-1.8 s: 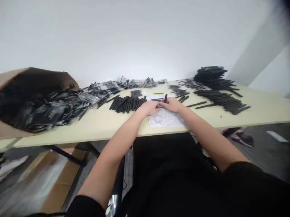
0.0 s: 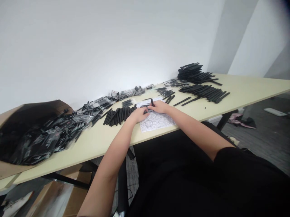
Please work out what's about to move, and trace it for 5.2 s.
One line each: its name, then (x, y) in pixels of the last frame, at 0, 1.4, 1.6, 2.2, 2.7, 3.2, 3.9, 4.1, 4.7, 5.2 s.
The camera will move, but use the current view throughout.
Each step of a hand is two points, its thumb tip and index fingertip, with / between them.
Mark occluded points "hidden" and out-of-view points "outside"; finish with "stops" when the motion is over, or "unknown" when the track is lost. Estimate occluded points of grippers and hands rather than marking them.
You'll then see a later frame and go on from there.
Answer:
left hand: (149, 114)/(148, 113) (149, 114)/(149, 113) (148, 113)/(149, 113) (146, 110)/(146, 112) (143, 109)/(143, 111) (143, 108)/(144, 110) stops
right hand: (146, 108)/(151, 110) (149, 109)/(150, 110) (149, 109)/(150, 110) (149, 106)/(152, 109) (150, 102)/(153, 104) (150, 102)/(152, 105) (151, 101)/(153, 105) (150, 101)/(153, 105) (150, 102)/(153, 106) (150, 100)/(151, 102)

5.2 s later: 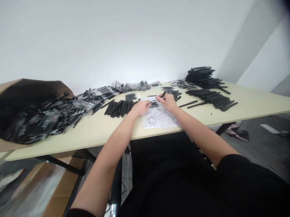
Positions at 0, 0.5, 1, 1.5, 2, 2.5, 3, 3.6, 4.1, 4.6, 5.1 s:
black pen: (163, 96) (165, 95) (166, 94) (166, 92) (165, 92) (165, 92) (157, 100) (157, 100) (158, 99) (157, 99) (156, 101)
right hand: (156, 96)/(157, 99) (157, 95)/(156, 98) (157, 95)/(157, 97) (158, 93)/(162, 90) (158, 94)/(166, 85) (160, 92)/(167, 84) (154, 100)/(150, 98) (155, 98)/(152, 100) (156, 97)/(153, 98) (156, 97)/(153, 100) (154, 99)/(152, 101)

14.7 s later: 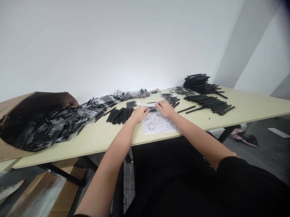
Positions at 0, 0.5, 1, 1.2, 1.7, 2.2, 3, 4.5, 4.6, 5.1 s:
right hand: (155, 104)/(156, 107) (157, 103)/(157, 105) (158, 102)/(158, 105) (158, 102)/(158, 105) (158, 102)/(157, 105) (157, 103)/(158, 108) (156, 105)/(158, 109) stops

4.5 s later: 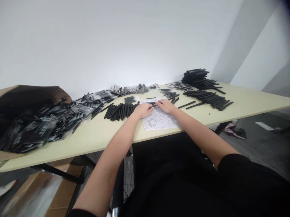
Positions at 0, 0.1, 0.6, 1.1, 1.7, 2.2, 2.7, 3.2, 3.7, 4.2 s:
right hand: (155, 102)/(158, 108) (155, 102)/(158, 108) (155, 103)/(157, 107) (155, 104)/(157, 107) (155, 104)/(158, 107) (155, 104)/(157, 107) (154, 104)/(156, 107) (153, 103)/(155, 105) (154, 101)/(155, 105) (157, 97)/(156, 102)

